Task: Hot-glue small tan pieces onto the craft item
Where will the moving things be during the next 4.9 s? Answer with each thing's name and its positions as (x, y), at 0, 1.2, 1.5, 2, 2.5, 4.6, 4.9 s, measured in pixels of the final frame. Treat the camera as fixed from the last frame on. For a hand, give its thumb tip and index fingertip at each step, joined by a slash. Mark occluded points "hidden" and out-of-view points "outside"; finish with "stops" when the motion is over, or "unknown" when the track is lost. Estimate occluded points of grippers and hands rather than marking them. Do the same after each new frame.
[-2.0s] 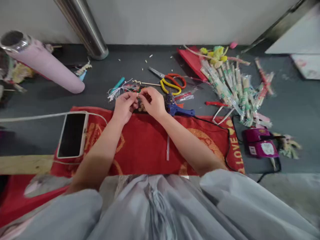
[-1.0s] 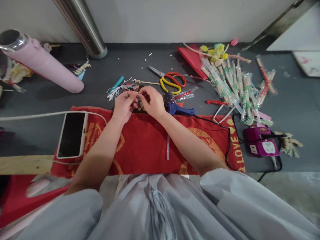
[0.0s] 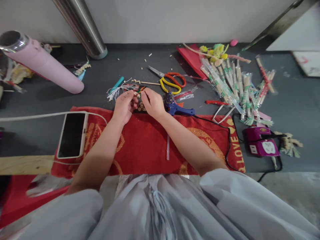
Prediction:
blue hot glue gun: (173, 106) (173, 106) (173, 106) (173, 106) (173, 106) (175, 93) (169, 92)
clear wrapper with red print: (183, 96) (183, 96) (183, 96) (183, 96) (183, 96) (189, 73) (185, 71)
right hand: (140, 92)/(142, 99) (138, 96)/(137, 94) (138, 96)/(136, 95) (139, 95)/(137, 92) (139, 97)/(136, 93) (181, 101)/(179, 93) (176, 99)/(173, 87)

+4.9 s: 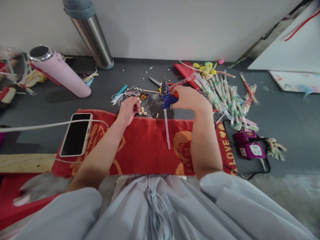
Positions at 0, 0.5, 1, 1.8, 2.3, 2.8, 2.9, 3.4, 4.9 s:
blue hot glue gun: (167, 98) (160, 101) (159, 101) (171, 94) (192, 83) (181, 86) (176, 89) (168, 83) (159, 92)
small tan craft item: (139, 99) (140, 99) (141, 99) (146, 104) (151, 110) (152, 110) (151, 109) (143, 102) (136, 97)
clear wrapper with red print: (181, 82) (171, 86) (169, 87) (163, 96) (171, 111) (172, 108) (171, 107) (181, 106) (181, 106)
left hand: (139, 98)/(138, 102) (141, 98)/(138, 101) (141, 98)/(138, 101) (146, 104)/(143, 104) (150, 112)/(150, 112) (151, 113)/(151, 113) (150, 112)/(150, 111) (143, 102)/(142, 103) (134, 93)/(132, 101)
right hand: (174, 105)/(171, 94) (167, 107)/(163, 97) (166, 108)/(162, 98) (175, 103)/(173, 94) (193, 94)/(197, 84) (184, 96)/(187, 84) (180, 99)/(182, 87) (164, 94)/(170, 89) (151, 99)/(158, 103)

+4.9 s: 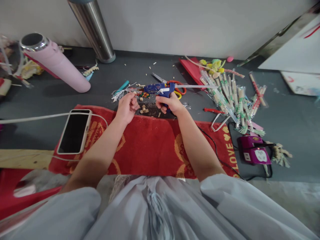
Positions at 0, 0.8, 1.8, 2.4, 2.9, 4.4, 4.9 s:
blue hot glue gun: (162, 90) (160, 91) (162, 91) (162, 90) (162, 90) (163, 90) (168, 87)

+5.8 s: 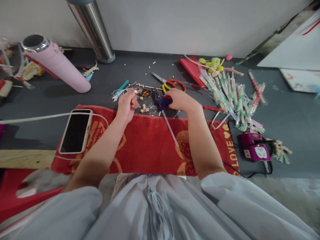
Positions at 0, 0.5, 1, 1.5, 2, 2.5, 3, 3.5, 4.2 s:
blue hot glue gun: (162, 102) (175, 103) stops
small tan craft item: (136, 92) (126, 90) (125, 89) (136, 93) (145, 99) (146, 102) stops
left hand: (136, 89)/(135, 95) (124, 85)/(127, 92) (123, 85)/(125, 93) (136, 89)/(134, 97) (146, 96)/(141, 101) (148, 101)/(143, 103) (147, 102)/(143, 103) (148, 102)/(142, 103) (150, 102)/(142, 103)
right hand: (171, 104)/(163, 99) (152, 103)/(153, 106) (142, 105)/(140, 105) (144, 104)/(145, 104) (149, 100)/(150, 102) (147, 102)/(149, 102) stops

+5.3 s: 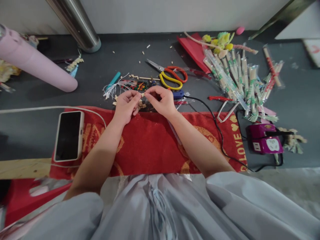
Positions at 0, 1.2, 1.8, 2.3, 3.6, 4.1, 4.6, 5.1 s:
left hand: (144, 91)/(138, 97) (144, 97)/(141, 97) (143, 98)/(141, 98) (144, 98)/(141, 97) (144, 97)/(140, 96) (144, 97)/(140, 98) (143, 97)/(140, 98) (143, 94)/(141, 99)

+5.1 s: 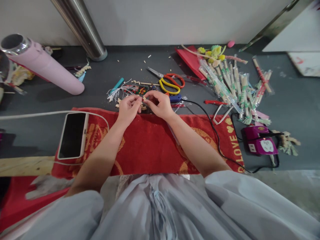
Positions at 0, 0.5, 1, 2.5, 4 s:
blue hot glue gun: (173, 98) (173, 98) (173, 98) (173, 98) (160, 98)
right hand: (144, 100)/(144, 99) (143, 102)/(143, 100) (142, 102)/(141, 98) (143, 102)/(140, 99) (169, 101)/(165, 95)

